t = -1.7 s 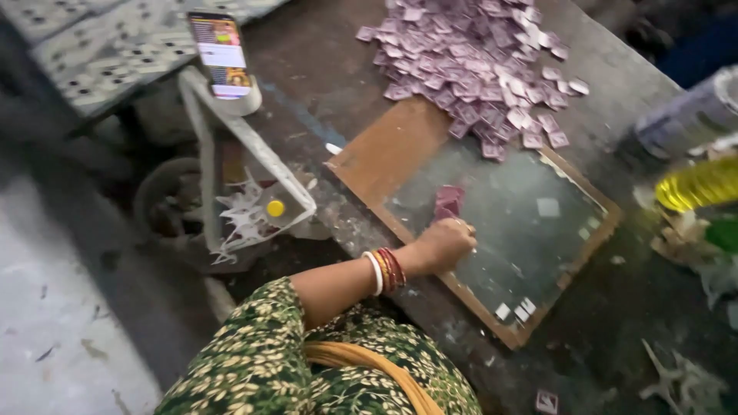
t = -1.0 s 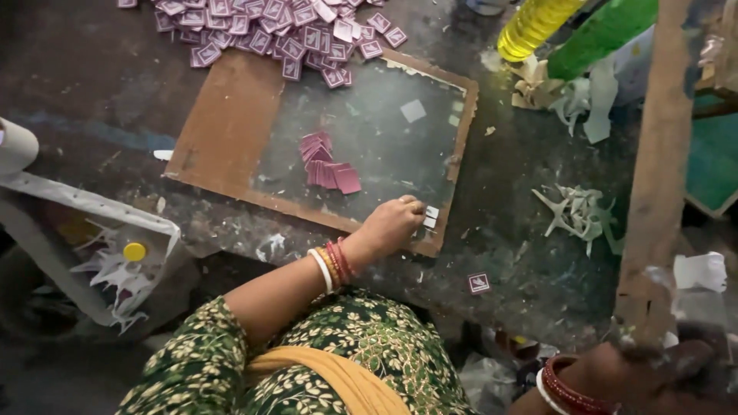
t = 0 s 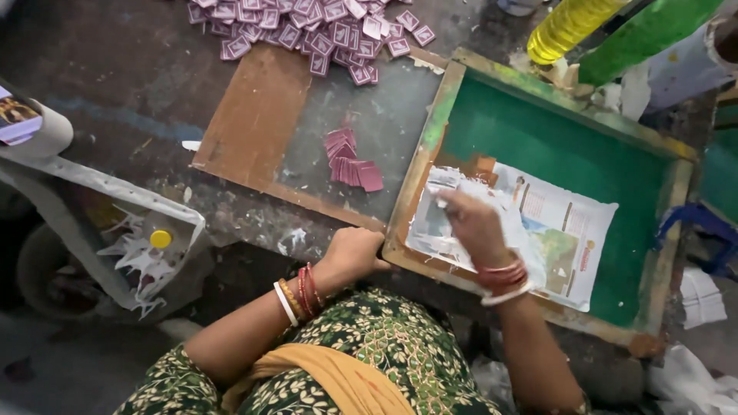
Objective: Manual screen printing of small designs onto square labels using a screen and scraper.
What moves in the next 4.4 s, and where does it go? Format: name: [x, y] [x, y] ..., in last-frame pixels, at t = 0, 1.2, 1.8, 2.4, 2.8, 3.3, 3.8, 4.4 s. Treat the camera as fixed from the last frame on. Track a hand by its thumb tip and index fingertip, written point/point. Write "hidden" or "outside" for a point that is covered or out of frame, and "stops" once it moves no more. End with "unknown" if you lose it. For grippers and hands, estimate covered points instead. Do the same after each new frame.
wooden printing screen with green mesh: [542, 202] [682, 189] [673, 195] [572, 182] [536, 187] [531, 195] [549, 185] [654, 180]
small ink-covered scraper: [441, 196] [704, 317] [698, 312] [517, 283] [464, 201] [443, 185] [491, 265] [687, 296]
left hand: [391, 270]/[372, 252] [382, 194]/[370, 180] [428, 223]/[436, 218] [419, 255]/[426, 256] [389, 260]/[376, 244] [388, 266]/[373, 245] [411, 283]/[391, 262] [396, 129]/[389, 124]
right hand: [445, 211]/[440, 198] [661, 354]/[709, 361] [699, 357]/[722, 352] [517, 274]/[520, 264] [468, 209]/[464, 196] [447, 200]/[442, 185] [496, 277]/[499, 264] [672, 352]/[705, 352]

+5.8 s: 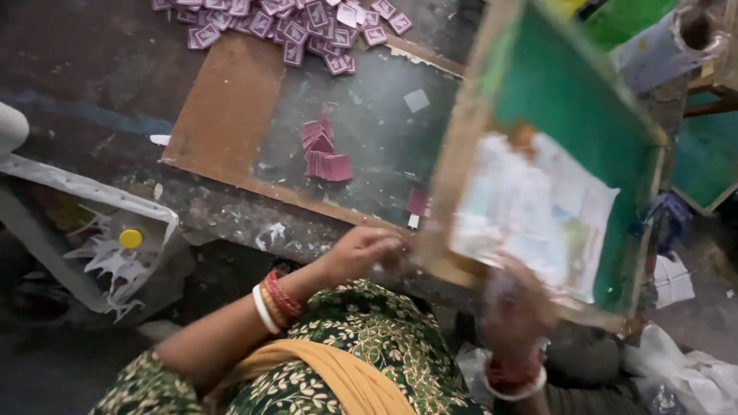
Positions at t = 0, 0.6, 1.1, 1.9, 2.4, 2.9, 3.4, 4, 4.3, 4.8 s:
wooden printing screen with green mesh: [544, 171] [516, 185] [614, 149] [647, 154] [628, 173] [577, 161] [517, 193] [577, 166] [614, 157] [648, 159]
small ink-covered scraper: [498, 277] [416, 236] [634, 268] [677, 292] [655, 289] [578, 283] [424, 178] [574, 284] [634, 271] [669, 289]
left hand: [406, 264]/[406, 258] [368, 261]/[356, 246] [408, 201]/[405, 199] [355, 187]/[351, 183] [408, 223]/[415, 217] [410, 251]/[416, 245] [380, 264]/[352, 242] [421, 236]/[425, 225] [410, 190]/[405, 186] [357, 185]/[352, 180]
right hand: [499, 272]/[505, 260] [415, 257]/[408, 235] [629, 318]/[650, 316] [646, 339]/[660, 331] [661, 348]/[682, 339] [558, 287]/[567, 282] [428, 201]/[418, 187] [540, 295]/[551, 285] [637, 322]/[658, 324] [648, 329]/[665, 322]

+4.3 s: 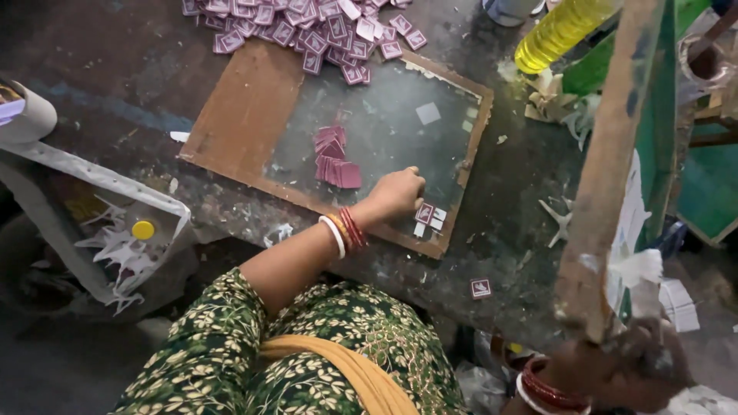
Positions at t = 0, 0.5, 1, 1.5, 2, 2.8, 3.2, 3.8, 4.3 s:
wooden printing screen with green mesh: [625, 171] [658, 173] [638, 191] [599, 173] [523, 198] [634, 169] [679, 184] [647, 185] [635, 181]
small ink-covered scraper: [641, 282] [676, 301] [659, 304] [601, 292] [435, 181] [653, 286] [706, 309] [672, 294] [650, 282]
left hand: [420, 195]/[415, 191] [370, 187]/[365, 181] [419, 221]/[423, 218] [420, 257]/[422, 250] [373, 264]/[362, 245] [420, 200]/[415, 196] [368, 144]/[357, 134] [410, 219]/[416, 213] [421, 237]/[428, 231]
right hand: [643, 332]/[664, 335] [655, 339]/[671, 333] [670, 353]/[682, 351] [601, 314]/[605, 310] [441, 201]/[436, 186] [645, 332]/[663, 330] [682, 363]/[684, 345] [680, 348]/[697, 347] [662, 329]/[666, 325]

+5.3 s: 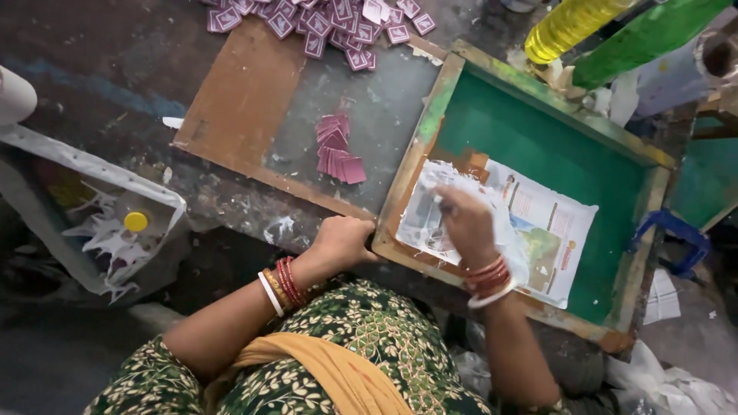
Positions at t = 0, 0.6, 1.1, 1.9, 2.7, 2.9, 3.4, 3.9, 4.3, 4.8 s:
wooden printing screen with green mesh: [525, 194] [616, 166] [663, 177] [656, 180] [617, 172] [543, 186] [523, 188] [524, 193] [523, 192] [671, 186]
small ink-covered scraper: [438, 184] [604, 288] [678, 295] [671, 291] [603, 284] [475, 235] [450, 213] [446, 202] [464, 250] [688, 309]
left hand: [379, 261]/[362, 240] [424, 220]/[427, 210] [423, 192]/[422, 188] [429, 213]/[427, 210] [430, 272]/[438, 260] [402, 256]/[385, 242] [369, 253]/[359, 238] [371, 251]/[360, 237] [380, 261]/[371, 245] [415, 202]/[412, 201]
right hand: [443, 206]/[434, 192] [609, 318]/[619, 313] [687, 354]/[696, 344] [675, 343]/[694, 335] [619, 316]/[623, 308] [487, 251]/[488, 238] [455, 229]/[448, 218] [453, 219]/[446, 205] [466, 268]/[461, 252] [688, 352]/[699, 350]

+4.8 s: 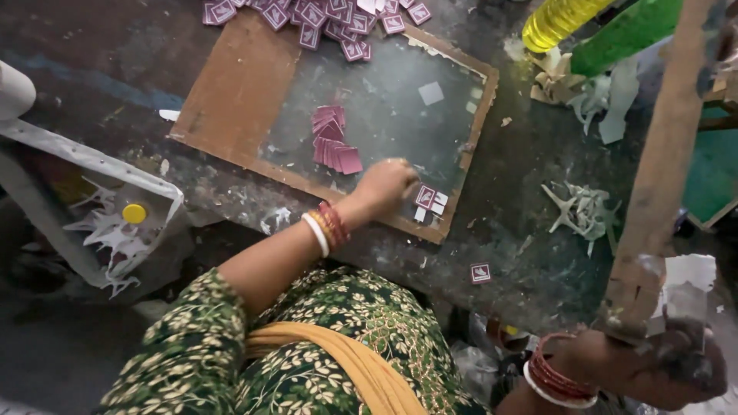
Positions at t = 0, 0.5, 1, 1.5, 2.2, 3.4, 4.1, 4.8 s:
wooden printing screen with green mesh: [671, 167] [692, 176] [678, 175] [678, 184] [527, 177] [681, 182] [682, 185] [624, 167]
small ink-covered scraper: [688, 290] [709, 293] [697, 301] [702, 291] [447, 160] [708, 292] [706, 294] [607, 282]
square maroon label: hidden hidden hidden [429, 196] hidden [418, 138] hidden hidden
square maroon label: hidden hidden hidden hidden hidden hidden [413, 187] [430, 195]
left hand: [414, 192]/[411, 191] [367, 114]/[360, 105] [397, 202]/[397, 197] [422, 213]/[431, 207] [372, 246]/[359, 231] [399, 132]/[397, 134] [402, 206]/[409, 200] [413, 257]/[415, 248]
right hand: [688, 333]/[699, 332] [678, 345]/[700, 352] [678, 336]/[706, 345] [695, 345]/[721, 352] [448, 170]/[444, 155] [688, 354]/[716, 356] [681, 338]/[708, 339] [627, 307]/[635, 301]

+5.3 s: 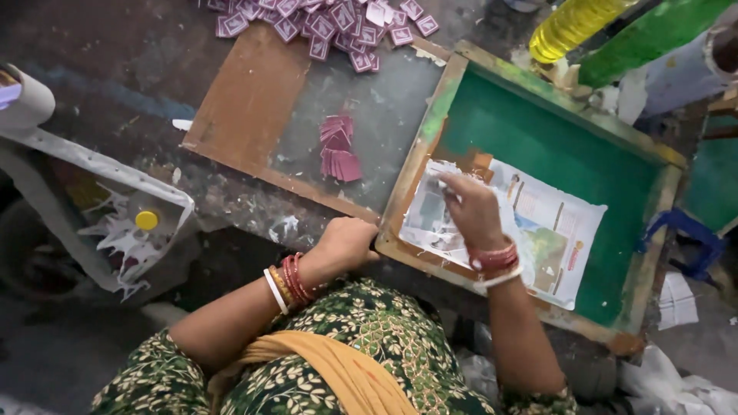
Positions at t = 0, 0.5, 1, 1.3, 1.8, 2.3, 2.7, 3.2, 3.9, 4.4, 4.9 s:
wooden printing screen with green mesh: [530, 196] [572, 175] [663, 180] [676, 182] [671, 181] [623, 173] [533, 192] [539, 185] [670, 177] [679, 181] [664, 186]
small ink-covered scraper: [443, 178] [534, 277] [687, 300] [699, 307] [690, 299] [605, 288] [445, 185] [451, 256] [694, 301] [702, 303] [683, 300]
square maroon label: [433, 205] [433, 205] [423, 141] hidden hidden hidden hidden hidden hidden hidden hidden
square maroon label: hidden hidden hidden [352, 178] [429, 202] [433, 201] hidden hidden hidden hidden hidden
square maroon label: hidden hidden hidden hidden hidden hidden hidden hidden hidden [379, 199] [430, 207]
left hand: [375, 257]/[365, 242] [423, 274]/[427, 260] [408, 143]/[398, 142] [357, 183]/[353, 171] [425, 214]/[429, 210] [424, 262]/[430, 251] [381, 257]/[367, 239] [399, 270]/[391, 252] [382, 114]/[374, 103] [375, 206]/[381, 200] [423, 221]/[432, 215]
right hand: [441, 197]/[436, 182] [487, 282]/[493, 266] [666, 345]/[692, 347] [669, 351]/[707, 352] [684, 360]/[721, 365] [616, 311]/[625, 305] [450, 198]/[447, 185] [446, 268]/[446, 251] [671, 343]/[691, 337] [680, 346]/[702, 338] [685, 351]/[702, 346]

